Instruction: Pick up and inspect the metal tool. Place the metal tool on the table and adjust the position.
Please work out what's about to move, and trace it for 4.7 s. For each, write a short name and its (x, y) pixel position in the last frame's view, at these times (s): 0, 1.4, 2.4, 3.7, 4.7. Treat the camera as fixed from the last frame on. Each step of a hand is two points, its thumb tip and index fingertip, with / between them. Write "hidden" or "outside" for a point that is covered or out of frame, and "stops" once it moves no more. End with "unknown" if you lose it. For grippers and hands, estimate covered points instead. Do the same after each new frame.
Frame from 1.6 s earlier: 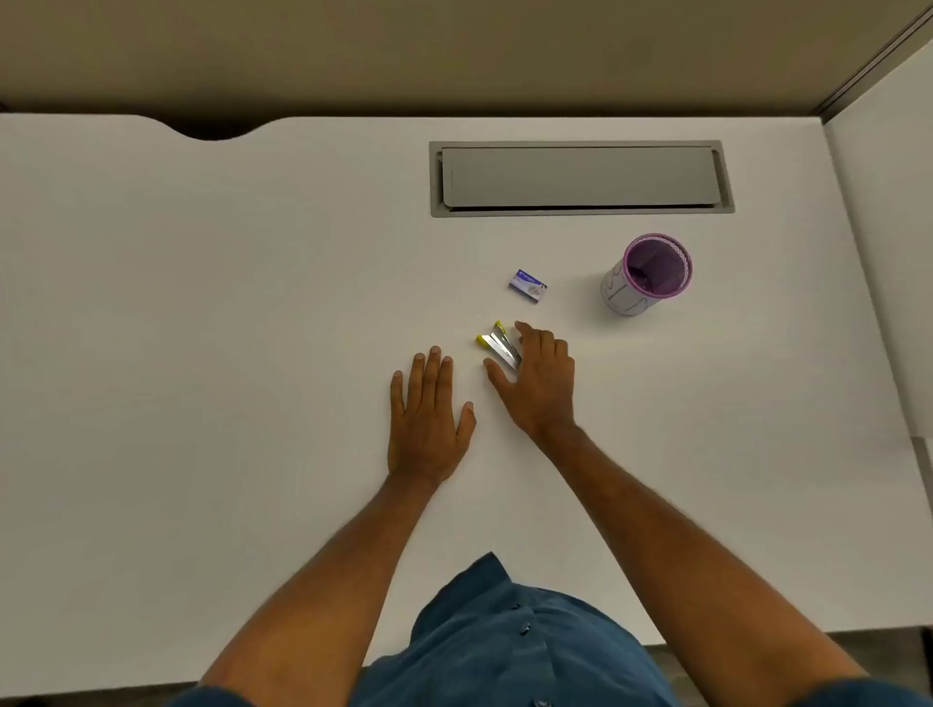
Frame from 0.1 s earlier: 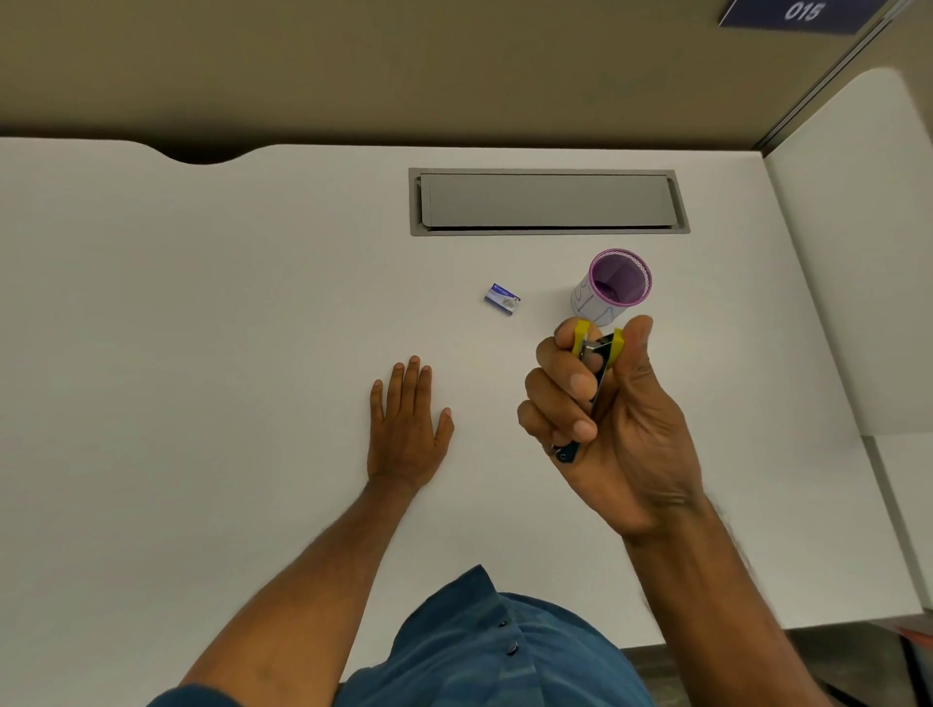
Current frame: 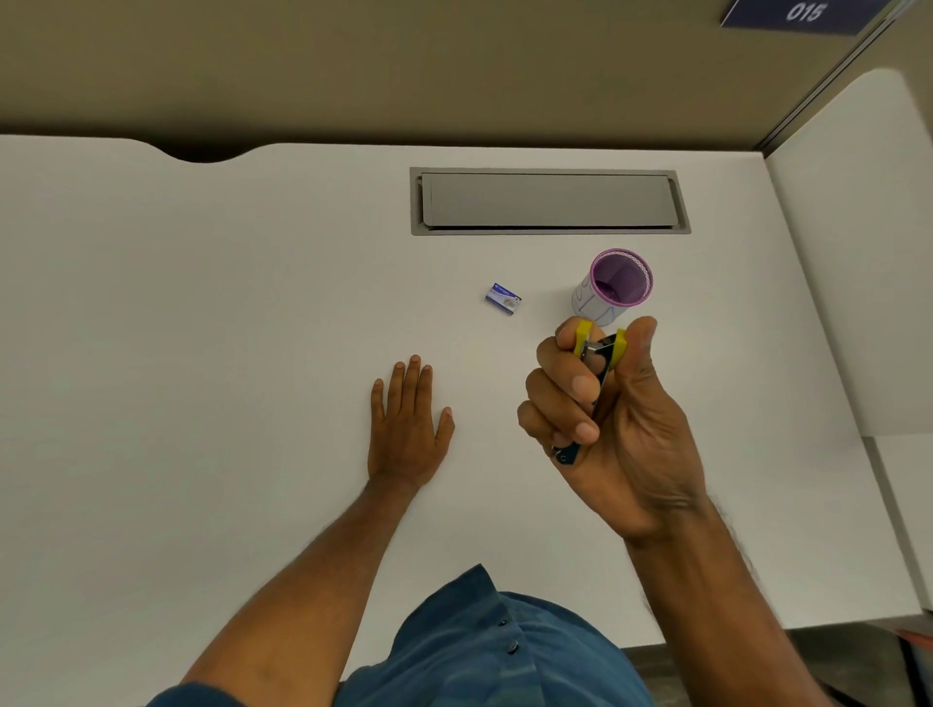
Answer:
small metal stapler with yellow tips: (590, 389) (567, 399) (529, 445) (510, 446) (512, 463)
left hand: (441, 411)/(419, 371) (444, 400)/(424, 371) (524, 406)/(543, 410) (484, 386)/(525, 403) (501, 392)/(517, 400)
right hand: (623, 319)/(561, 353) (614, 335)/(520, 324) (550, 398)/(522, 401) (567, 430)/(556, 427) (517, 422)/(512, 407)

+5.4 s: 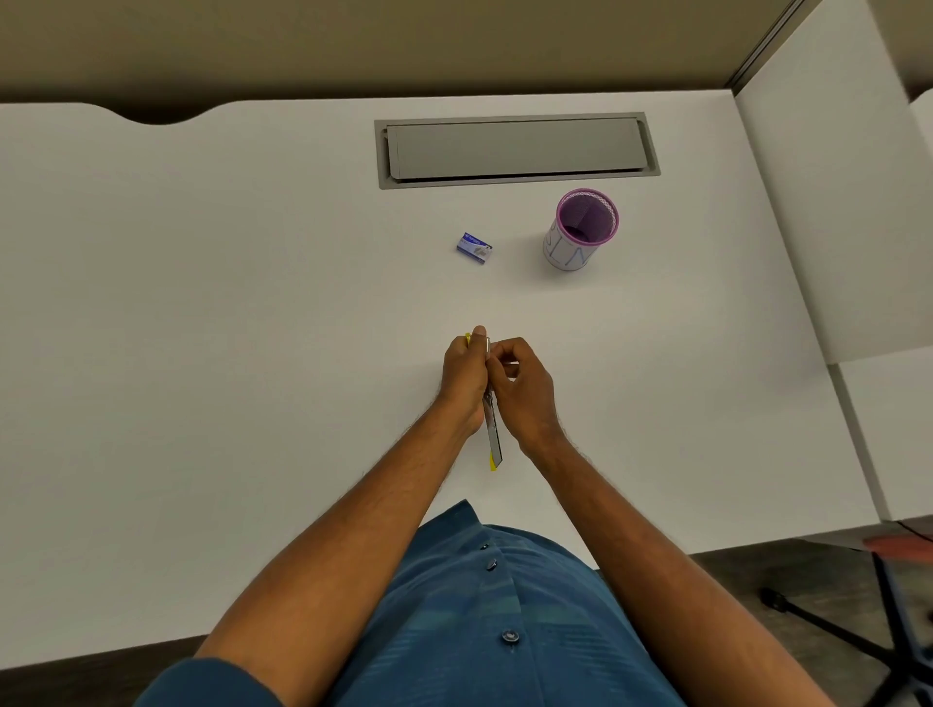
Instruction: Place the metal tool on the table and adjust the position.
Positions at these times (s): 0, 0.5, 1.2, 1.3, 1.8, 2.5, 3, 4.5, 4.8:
small metal stapler with yellow tips: (488, 401) (491, 401) (509, 407) (509, 406) (517, 397) (524, 399) (520, 400) (536, 362) (528, 360)
left hand: (476, 332)/(491, 345) (481, 333)/(489, 345) (513, 334)/(504, 344) (520, 332)/(508, 343) (521, 347)/(515, 340) (525, 349)/(518, 342) (517, 348)/(509, 342) (486, 324)/(514, 339) (482, 321)/(520, 337)
right hand: (494, 358)/(488, 361) (503, 363)/(497, 367) (508, 372)/(509, 346) (515, 364)/(512, 345) (525, 363)/(514, 349) (527, 367)/(514, 369) (519, 375)/(511, 366) (530, 370)/(532, 378) (527, 366)/(527, 375)

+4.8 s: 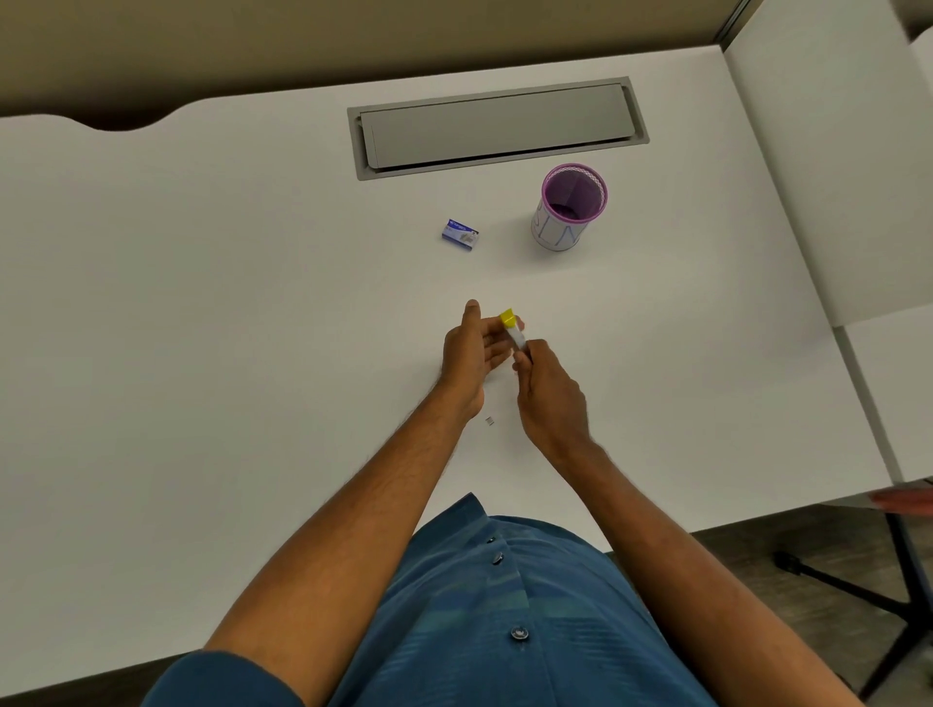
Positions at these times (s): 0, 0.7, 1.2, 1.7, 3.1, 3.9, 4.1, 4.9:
small metal stapler with yellow tips: (522, 347) (519, 357) (528, 390) (523, 391) (517, 400) (526, 395) (528, 387) (511, 368)
left hand: (472, 311)/(512, 324) (489, 329)/(501, 326) (503, 342)/(509, 341) (497, 341)/(501, 342) (511, 367)/(506, 367) (509, 389)/(505, 393) (514, 395)/(508, 396) (500, 339)/(499, 354)
right hand: (521, 354)/(523, 363) (521, 357)/(512, 364) (533, 364)/(502, 374) (523, 363)/(499, 374) (518, 371)/(495, 383) (520, 359)/(513, 368) (523, 354)/(519, 358) (504, 375)/(512, 365)

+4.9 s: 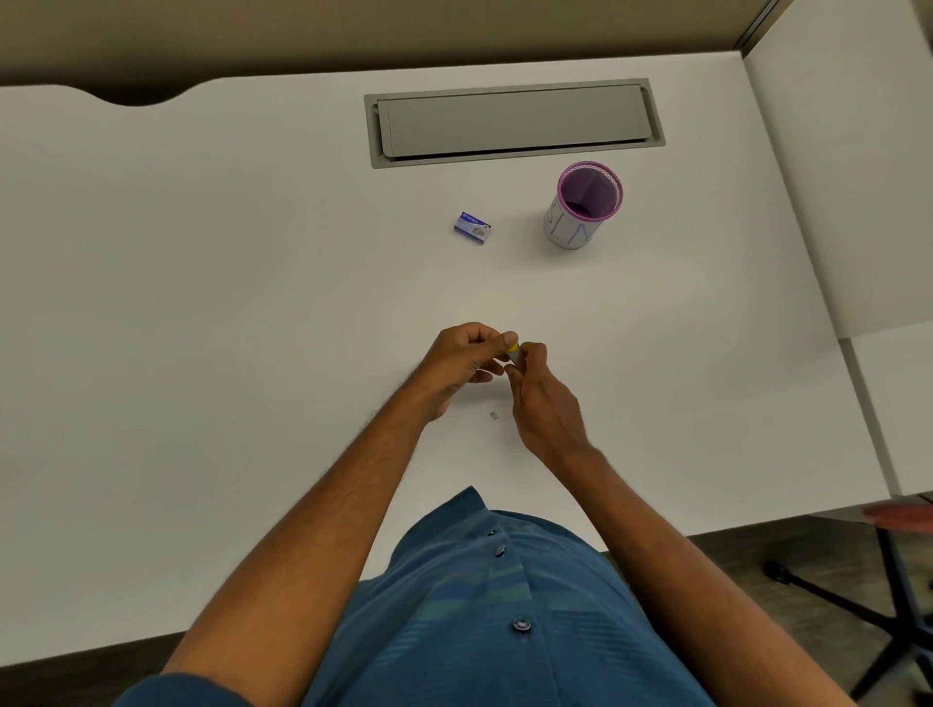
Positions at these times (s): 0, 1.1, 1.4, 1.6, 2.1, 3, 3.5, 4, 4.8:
small metal stapler with yellow tips: (519, 363) (529, 363) (524, 363) (522, 365) (520, 365) (516, 394) stops
left hand: (510, 334)/(507, 348) (473, 323)/(490, 340) (464, 321)/(494, 340) (467, 321)/(498, 340) (474, 324)/(498, 345) (496, 354)/(504, 343) (496, 353)/(503, 347) (499, 352)/(504, 349) (498, 338)/(495, 349)
right hand: (511, 370)/(520, 360) (521, 376)/(529, 368) (519, 372)/(529, 374) (518, 373)/(528, 372) (514, 372)/(525, 374) (515, 361)/(496, 379) (515, 364)/(492, 380) (520, 361)/(496, 369) (514, 360)/(498, 363)

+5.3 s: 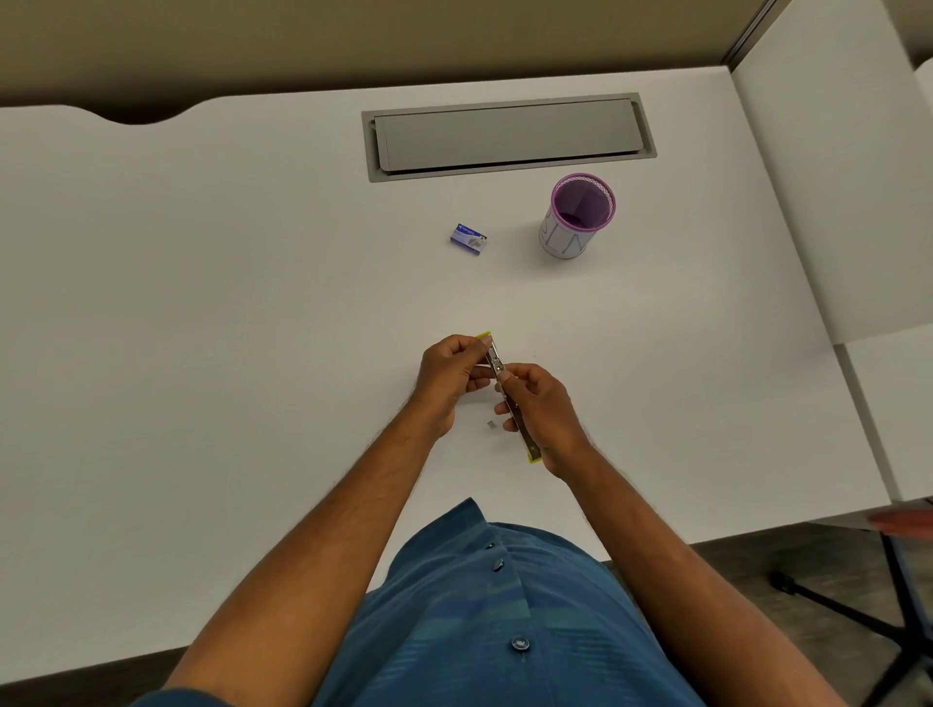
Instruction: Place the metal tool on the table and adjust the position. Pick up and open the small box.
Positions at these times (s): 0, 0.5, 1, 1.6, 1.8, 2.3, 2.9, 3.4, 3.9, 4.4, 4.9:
small metal stapler with yellow tips: (510, 396) (448, 379) stops
left hand: (485, 339)/(489, 349) (433, 322)/(435, 334) (439, 333)/(430, 332) (434, 335)/(428, 330) (426, 356)/(420, 339) (428, 388)/(410, 355) (426, 388)/(409, 356) (427, 387)/(410, 355) (427, 388)/(410, 355) (427, 389)/(410, 356) (426, 377)/(413, 351)
right hand: (507, 370)/(501, 371) (443, 416)/(461, 396) (439, 421)/(458, 404) (439, 418)/(458, 404) (515, 396)/(509, 390) (490, 427)/(491, 408) (536, 391)/(538, 384) (537, 362)/(535, 351) (539, 358)/(538, 360) (552, 367)/(540, 368) (525, 366)/(518, 368)

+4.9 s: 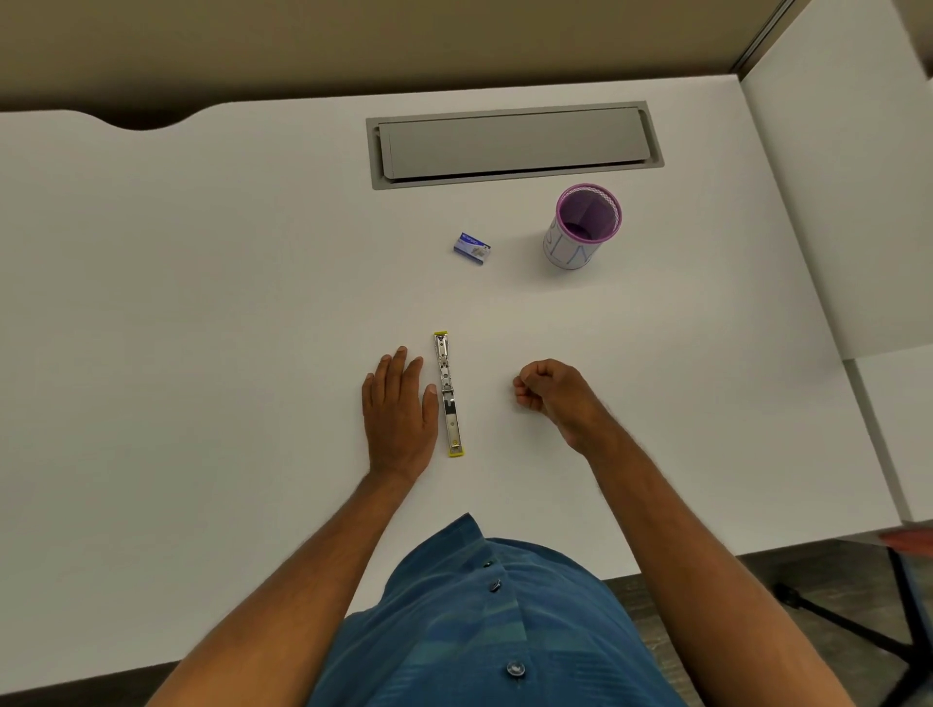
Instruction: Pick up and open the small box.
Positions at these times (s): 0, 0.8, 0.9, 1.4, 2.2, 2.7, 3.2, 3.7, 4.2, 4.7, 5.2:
small blue and white staple box: (471, 248) (471, 248) (471, 248) (471, 248) (471, 248) (471, 248) (481, 278) (466, 369) (459, 415) (469, 420) (454, 429)
left hand: (427, 388)/(414, 362) (527, 331)/(514, 292) (527, 330)/(515, 294) (527, 328)/(516, 291) (426, 314)/(418, 294) (417, 323)/(408, 295) (414, 323)/(410, 297) (440, 354)/(463, 349) (428, 391)/(476, 400) (441, 397)/(483, 403) (427, 391)/(467, 408)
right hand: (528, 379)/(520, 381) (600, 222)/(599, 218) (604, 210)/(602, 204) (588, 212)/(588, 205) (509, 312)/(506, 301) (475, 266)/(493, 239) (490, 302)/(496, 283) (471, 396)/(478, 376) (465, 444)/(469, 422) (475, 439)/(474, 428) (469, 443)/(468, 431)

